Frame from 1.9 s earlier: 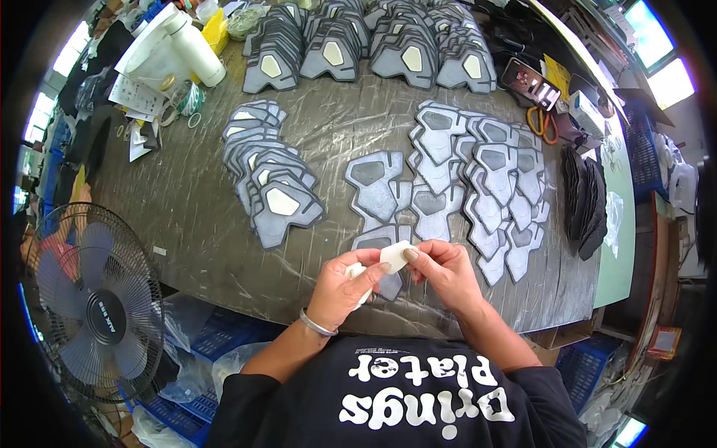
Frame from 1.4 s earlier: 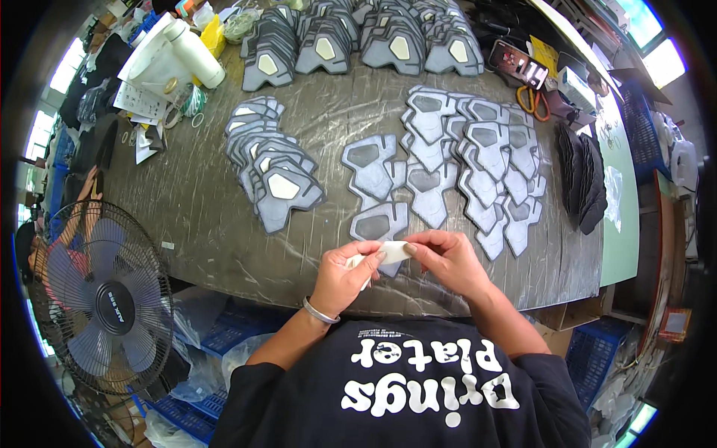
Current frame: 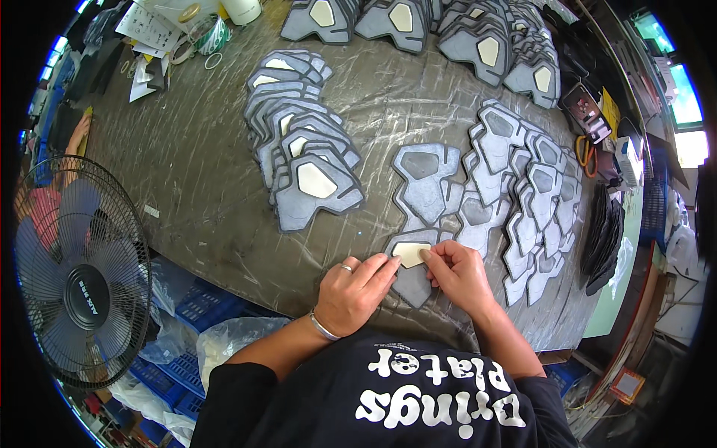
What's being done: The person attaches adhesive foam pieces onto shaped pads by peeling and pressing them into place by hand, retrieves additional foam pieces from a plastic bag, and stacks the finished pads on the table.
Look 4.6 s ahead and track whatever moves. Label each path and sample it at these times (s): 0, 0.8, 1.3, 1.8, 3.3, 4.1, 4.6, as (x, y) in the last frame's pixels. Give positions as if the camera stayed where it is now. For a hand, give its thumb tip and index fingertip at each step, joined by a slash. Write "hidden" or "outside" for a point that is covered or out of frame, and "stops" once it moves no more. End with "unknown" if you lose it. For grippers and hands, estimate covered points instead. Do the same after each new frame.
gray shaped pad: (412, 267) (412, 267) (412, 267) (427, 272) (314, 198) stops
gray shaped pad: (419, 223) (419, 223) (419, 223) (419, 223) (428, 225) (427, 237) (401, 266)
gray shaped pad: (425, 178) (425, 178) (425, 178) (425, 178) (414, 165) (383, 74) (425, 207)
cream foam piece: (411, 254) (409, 252) (407, 249) (415, 254) (317, 187) stops
left hand: (386, 279)/(395, 259) (388, 273)/(396, 255) (393, 263)/(395, 246) (407, 260)/(395, 231) (418, 215)/(416, 197) (370, 90)/(367, 83) (394, 312)/(397, 301)
right hand: (425, 253)/(428, 260) (420, 254)/(436, 262) (406, 273)/(427, 238) (453, 242)/(453, 225) (420, 235)/(429, 213) (420, 255)/(417, 253) (449, 264)/(448, 262)

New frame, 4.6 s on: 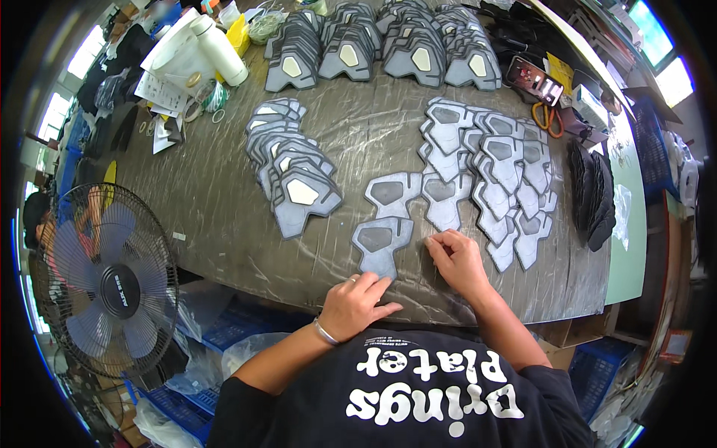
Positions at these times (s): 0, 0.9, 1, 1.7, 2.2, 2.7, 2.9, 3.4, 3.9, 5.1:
gray shaped pad: (381, 244) (381, 244) (381, 244) (381, 244) (381, 244) (381, 244) (381, 244) (381, 244) (369, 256) (311, 205)
gray shaped pad: (392, 195) (392, 195) (392, 195) (392, 195) (392, 195) (392, 195) (392, 195) (392, 195) (392, 195) (397, 226)
cream foam piece: hidden (374, 246) (379, 267) (375, 241) (374, 240) (374, 241) (374, 239) (374, 238) (367, 248) (311, 196)
small stack of cream foam pieces: hidden (364, 265) (374, 275) hidden hidden hidden hidden hidden (328, 259) (349, 251)
left hand: (386, 295)/(386, 282) (376, 250)/(382, 227) (394, 277)/(396, 246) (365, 274)/(369, 260) (364, 275)/(368, 260) (363, 275)/(368, 260) (359, 277)/(370, 258) (359, 274)/(371, 254) (348, 252)/(340, 233) (345, 241)/(360, 221)
right hand: (430, 244)/(430, 244) (393, 259)/(399, 234) (394, 264)/(393, 245) (394, 243)/(398, 251) (395, 245)/(400, 252) (395, 246)/(401, 253) (396, 247)/(402, 254) (394, 247)/(406, 248) (392, 250)/(398, 234) (396, 264)/(407, 250)

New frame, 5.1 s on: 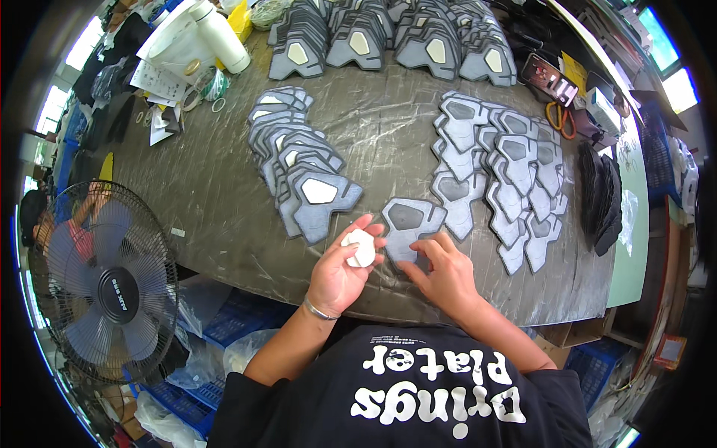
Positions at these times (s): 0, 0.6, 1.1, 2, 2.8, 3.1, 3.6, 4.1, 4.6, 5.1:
gray shaped pad: (409, 226) (402, 225) (402, 225) (402, 225) (402, 225) (402, 225) (399, 233) (330, 199) (340, 199) (340, 199)
cream foam piece: (360, 246) (396, 234) (408, 258) (399, 237) (405, 235) (403, 236) (400, 232) (335, 190) stops
cream foam piece: hidden (363, 252) (370, 259) hidden hidden hidden hidden (290, 254) (426, 232) (433, 246)
left hand: (353, 240)/(369, 218) (385, 245)/(391, 231) (385, 254)/(395, 243) (388, 275)/(388, 255) (389, 273)/(392, 257) (387, 274)/(391, 259) (385, 273)/(393, 250) (302, 240)/(304, 231) (410, 212)/(421, 202) (457, 149)/(430, 126)
right hand: (405, 264)/(417, 250) (418, 241)/(410, 251) (423, 262)/(420, 261) (420, 238)/(423, 239) (423, 234)/(432, 237) (420, 234)/(431, 237) (412, 233)/(413, 207) (351, 202)/(356, 178) (440, 239)/(431, 239) (447, 253)/(441, 254)

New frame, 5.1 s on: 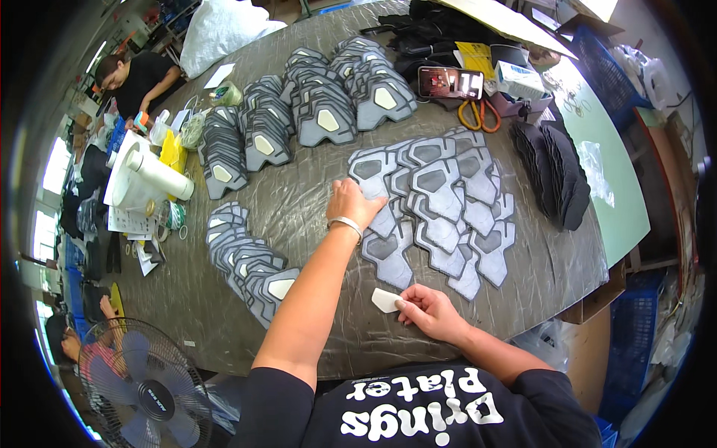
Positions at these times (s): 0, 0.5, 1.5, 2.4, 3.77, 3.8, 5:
gray shaped pad: (372, 175) (369, 172) (368, 166) (346, 305) (358, 324) stops
gray shaped pad: hidden hidden hidden (372, 246) (379, 250) (378, 251) (330, 255)
cream foam piece: (387, 300) (379, 306) (365, 233) (424, 263) (372, 194) (371, 195) (391, 298)
left hand: (385, 200)/(354, 189) (381, 203)/(351, 185) (356, 183)/(355, 176) (353, 336)/(349, 327) (366, 235)/(357, 233) (365, 236)/(356, 235) (381, 354)/(361, 323)
right hand: (400, 302)/(398, 304) (391, 310)/(391, 310) (378, 235)/(384, 229) (437, 264)/(434, 263) (380, 193)/(376, 200) (380, 194)/(376, 200) (405, 290)/(405, 295)

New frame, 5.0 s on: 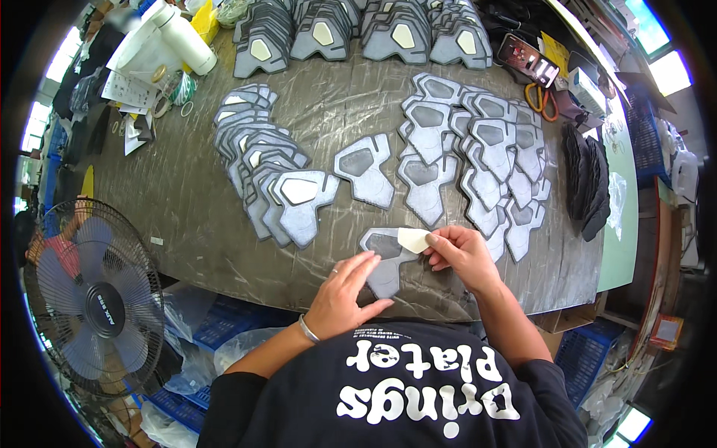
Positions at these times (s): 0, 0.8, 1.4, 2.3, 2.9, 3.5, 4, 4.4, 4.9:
gray shaped pad: (384, 256) (384, 256) (384, 256) (384, 256) (384, 256) (305, 204) (299, 207) stops
gray shaped pad: (365, 169) (365, 169) (365, 169) (365, 169) (365, 169) (364, 168) (366, 210) (378, 249) (384, 252)
cream foam piece: (412, 240) (386, 248) (391, 254) (383, 249) (383, 246) (308, 200) (297, 201) stops
left hand: (385, 298)/(376, 258) (378, 257)/(378, 242) (377, 290)/(379, 274) (376, 288)/(380, 266) (373, 282)/(387, 258) (310, 221)/(293, 202) (319, 224)/(306, 199) (369, 283)/(354, 249) (314, 402)/(319, 410)
right hand: (431, 235)/(427, 241) (418, 249)/(417, 244) (410, 251)/(413, 258) (403, 252)/(410, 258) (402, 250)/(418, 246) (377, 214)/(384, 184) (399, 246)/(406, 248) (403, 275)/(409, 255) (428, 248)/(440, 262)

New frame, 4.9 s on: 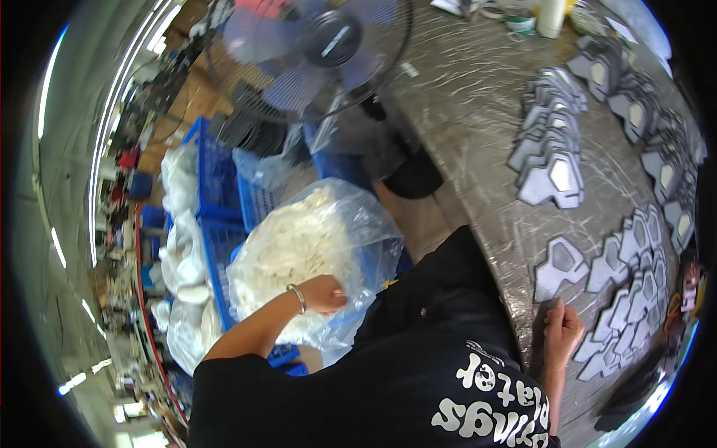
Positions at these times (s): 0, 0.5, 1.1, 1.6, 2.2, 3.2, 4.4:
left hand: (345, 298)/(336, 307) (311, 271)/(289, 251) (305, 249)/(297, 240) (308, 246)/(307, 240) (309, 259)/(308, 249) (299, 266)/(296, 250) (567, 285)/(590, 258)
right hand: (559, 301)/(550, 319) (560, 302)/(554, 320) (564, 304)/(560, 322) (565, 304)/(561, 322) (565, 302)/(562, 320) (564, 304)/(562, 321) (601, 295)/(601, 286)

